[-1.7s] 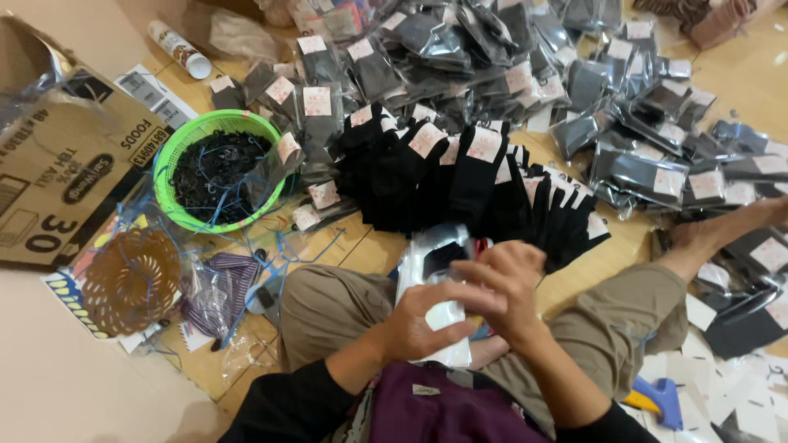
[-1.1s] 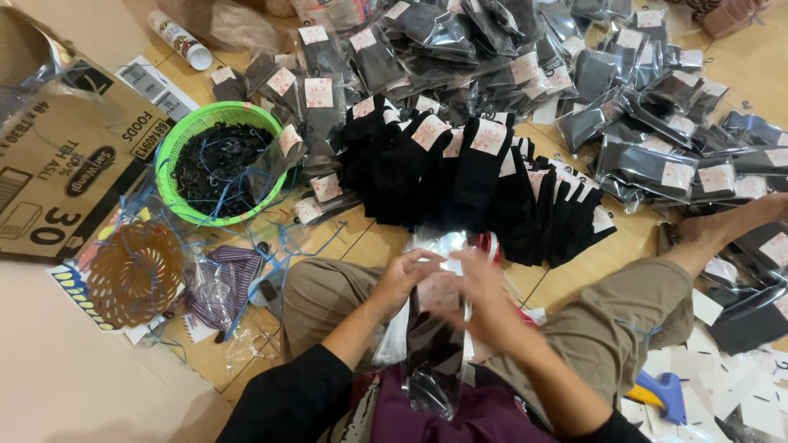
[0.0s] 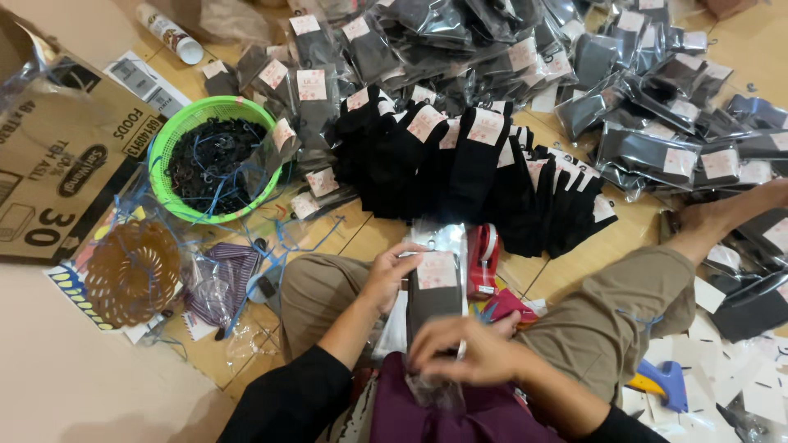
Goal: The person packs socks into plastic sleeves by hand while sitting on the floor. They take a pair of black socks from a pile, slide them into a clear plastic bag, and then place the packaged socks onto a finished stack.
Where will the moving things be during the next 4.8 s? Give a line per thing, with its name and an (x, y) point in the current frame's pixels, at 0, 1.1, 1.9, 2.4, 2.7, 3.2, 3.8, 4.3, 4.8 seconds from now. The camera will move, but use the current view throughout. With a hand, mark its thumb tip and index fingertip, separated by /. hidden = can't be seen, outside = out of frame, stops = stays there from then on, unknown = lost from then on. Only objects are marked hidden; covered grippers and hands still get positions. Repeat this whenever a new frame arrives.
black sock pair in clear sleeve: (436, 314) (445, 331) (455, 271) (451, 325) (440, 320) (444, 319) (455, 313) (675, 139) (659, 131)
left hand: (422, 258)/(425, 251) (455, 285)/(451, 276) (439, 267)/(450, 280) (434, 261)/(445, 250) (413, 259)/(421, 262) (410, 256)/(426, 262) (452, 277)/(451, 266) (438, 284)/(416, 274) (415, 296)/(402, 279)
right hand: (420, 377)/(416, 371) (460, 275)/(458, 272) (470, 301)/(459, 298) (480, 267)/(475, 259) (493, 267)/(491, 256) (486, 298)/(483, 300) (488, 288)/(507, 246) (627, 210)/(721, 194) (497, 179)/(522, 156)

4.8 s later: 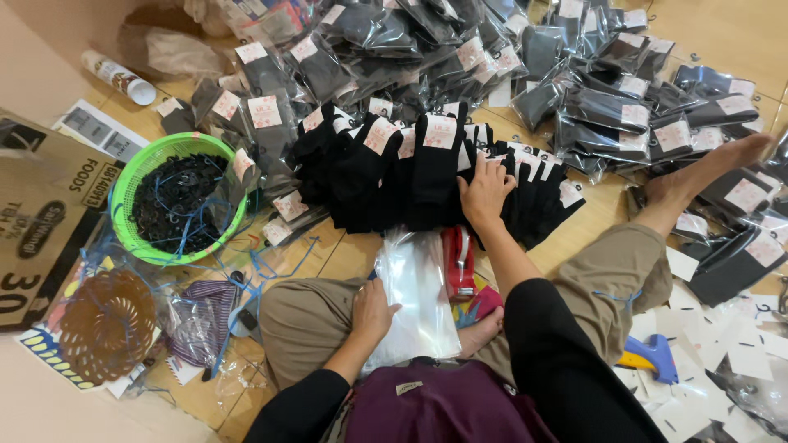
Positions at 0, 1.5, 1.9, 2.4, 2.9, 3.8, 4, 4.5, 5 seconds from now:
black sock pair with label: (435, 166) (437, 289) (444, 341) (421, 276) (419, 252) (418, 320) (446, 292) (418, 290) (435, 352)
clear plastic sleeve: (416, 295) (426, 217) (444, 338) (420, 282) (420, 259) (413, 334) (445, 304) (424, 296) (435, 336)
left hand: (397, 307)/(381, 292) (432, 289)/(439, 277) (434, 306)/(455, 286) (431, 309)/(415, 244) (423, 307)/(428, 301) (424, 290)/(423, 268) (444, 335)/(434, 291) (369, 261)/(387, 277) (400, 280)/(416, 283)
right hand: (460, 180)/(479, 155) (446, 273)/(464, 228) (438, 288)/(451, 288) (433, 299)/(445, 313) (443, 268)/(437, 272) (436, 261)/(434, 255) (474, 228)/(473, 226) (459, 307)/(441, 292) (455, 277)/(451, 276)

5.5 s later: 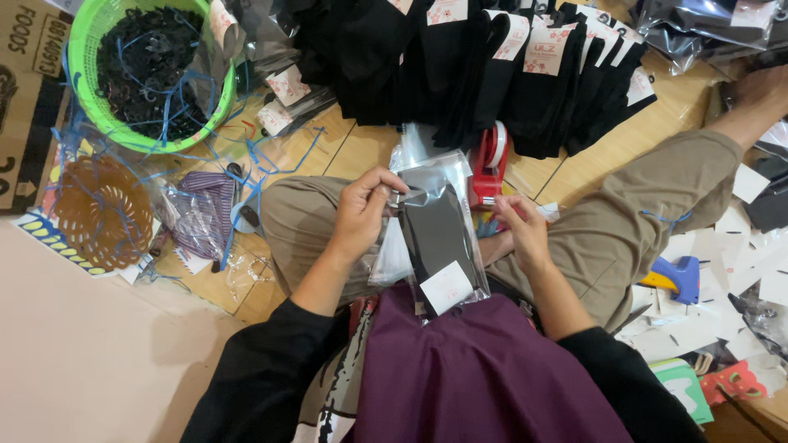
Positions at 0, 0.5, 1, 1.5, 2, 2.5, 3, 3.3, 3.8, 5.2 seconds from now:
black sock pair with label: (438, 246) (443, 249) (709, 51) hidden hidden hidden hidden hidden hidden hidden
clear plastic sleeve: (438, 237) (444, 235) (709, 49) hidden hidden hidden hidden hidden hidden hidden
black sock pair with label: (494, 79) (494, 79) (494, 79) (486, 81) (528, 60) (511, 70) (450, 209) (447, 218) (457, 212) (493, 221)
clear plastic sleeve: hidden hidden (426, 221) (427, 208) (417, 170) (403, 160) (380, 135) (416, 119) (435, 92) (485, 224)
left hand: (385, 180)/(405, 185) (402, 185)/(423, 191) (429, 184)/(421, 165) (386, 190)/(385, 193) (393, 148)/(400, 157) (388, 142)/(388, 151) (410, 149)/(401, 136) (452, 211)/(449, 161) (470, 216)/(461, 189) (503, 239)/(514, 145)
right hand: (500, 200)/(498, 200) (507, 193)/(506, 191) (699, 72)/outside (500, 63)/(521, 57) (549, 39)/(588, 23) (532, 51)/(560, 36) (462, 178)/(471, 162) (464, 183)/(479, 134) (468, 184)/(471, 157) (483, 201)/(490, 214)

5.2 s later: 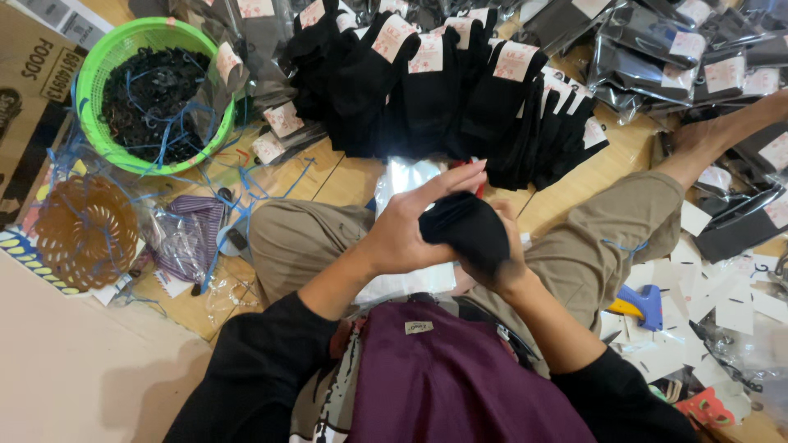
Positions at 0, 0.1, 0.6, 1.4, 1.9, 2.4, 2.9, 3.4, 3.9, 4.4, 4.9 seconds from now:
black sock pair with label: (465, 231) (486, 217) (449, 190) (418, 257) (421, 286) (421, 284) (445, 268) (435, 211) (463, 244) (441, 254) (445, 250)
clear plastic sleeve: (458, 234) (457, 222) (449, 197) (417, 262) (419, 295) (419, 295) (438, 279) (434, 220) (468, 243) (440, 249) (446, 243)
left hand: (474, 246)/(480, 161) (483, 244)/(484, 163) (477, 241)/(478, 194) (419, 202)/(425, 195) (427, 217)/(429, 221) (417, 219)/(410, 210) (460, 255)/(449, 214) (433, 223)/(433, 222) (427, 233)/(432, 186) (455, 227)/(460, 213) (440, 209)/(454, 205)
right hand: (458, 221)/(465, 233) (453, 219)/(462, 229) (471, 199)/(484, 215) (403, 345)/(415, 347) (447, 238)/(447, 227) (452, 229)/(450, 222) (486, 208)/(486, 211) (459, 264)/(445, 259) (484, 240)/(493, 216) (454, 219)/(460, 213) (470, 215)/(471, 207)

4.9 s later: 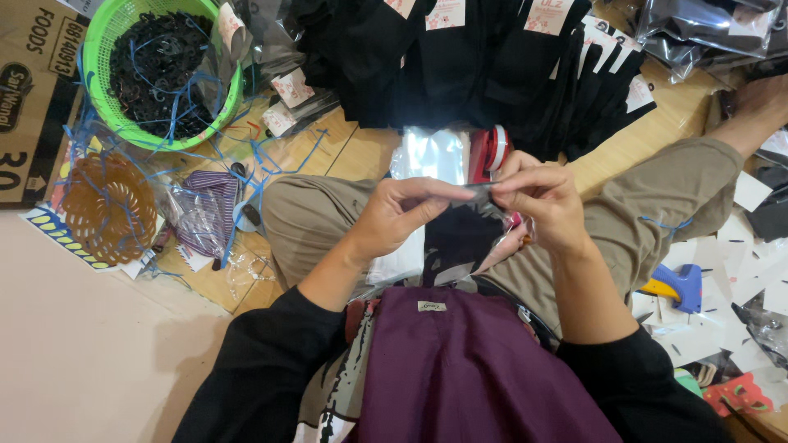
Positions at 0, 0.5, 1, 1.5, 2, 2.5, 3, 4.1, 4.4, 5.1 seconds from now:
black sock pair with label: (463, 236) (425, 198) (440, 217) (466, 218) (710, 8) hidden hidden hidden hidden hidden
clear plastic sleeve: (464, 229) (425, 194) (443, 209) (470, 213) (710, 8) hidden hidden hidden hidden hidden
black sock pair with label: (528, 59) (528, 59) (528, 59) (528, 59) (528, 59) (544, 55) (577, 85) (440, 276) (464, 270) (484, 218)
clear plastic sleeve: hidden hidden hidden hidden (430, 201) (426, 203) (429, 202) (413, 168) (412, 159) (453, 121)
left hand: (458, 193)/(474, 188) (404, 158)/(416, 158) (424, 187)/(438, 187) (450, 225)/(472, 222) (420, 217)/(394, 196) (395, 189)/(391, 191) (398, 186)/(396, 193) (472, 211)/(458, 171) (471, 227)/(467, 191) (454, 202)/(396, 146)
right hand: (492, 196)/(494, 187) (490, 200)/(492, 192) (477, 223)/(479, 229) (468, 205)/(487, 203) (616, 79)/(629, 61) (517, 83)/(528, 48) (588, 77)/(628, 75) (460, 230)/(468, 220) (480, 230)/(501, 210) (481, 213)/(513, 183)

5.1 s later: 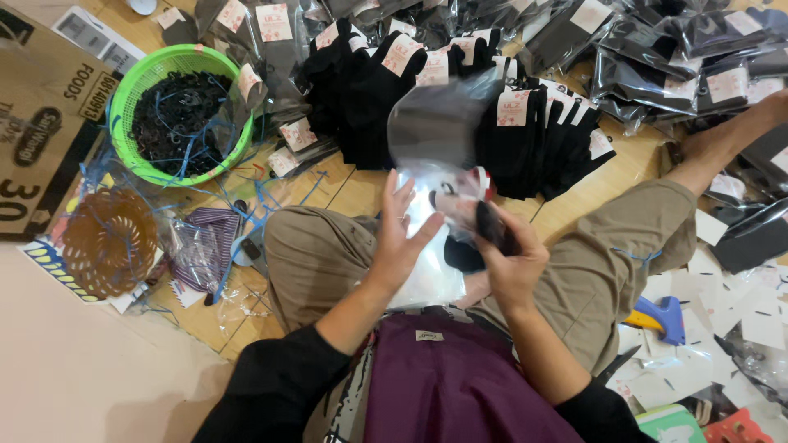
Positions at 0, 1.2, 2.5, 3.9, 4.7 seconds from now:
black sock pair with label: (470, 228) (428, 166) (441, 247) (519, 229) (433, 263)
clear plastic sleeve: (441, 154) (420, 160) (437, 265) (515, 241) (436, 258)
left hand: (444, 217)/(392, 173) (419, 208)/(447, 206) (438, 221)/(438, 204) (458, 296)/(458, 291) (412, 192)/(433, 185)
right hand: (469, 234)/(496, 204) (436, 249)/(431, 207) (431, 293)/(432, 283) (596, 174)/(648, 148) (468, 206)/(469, 193)

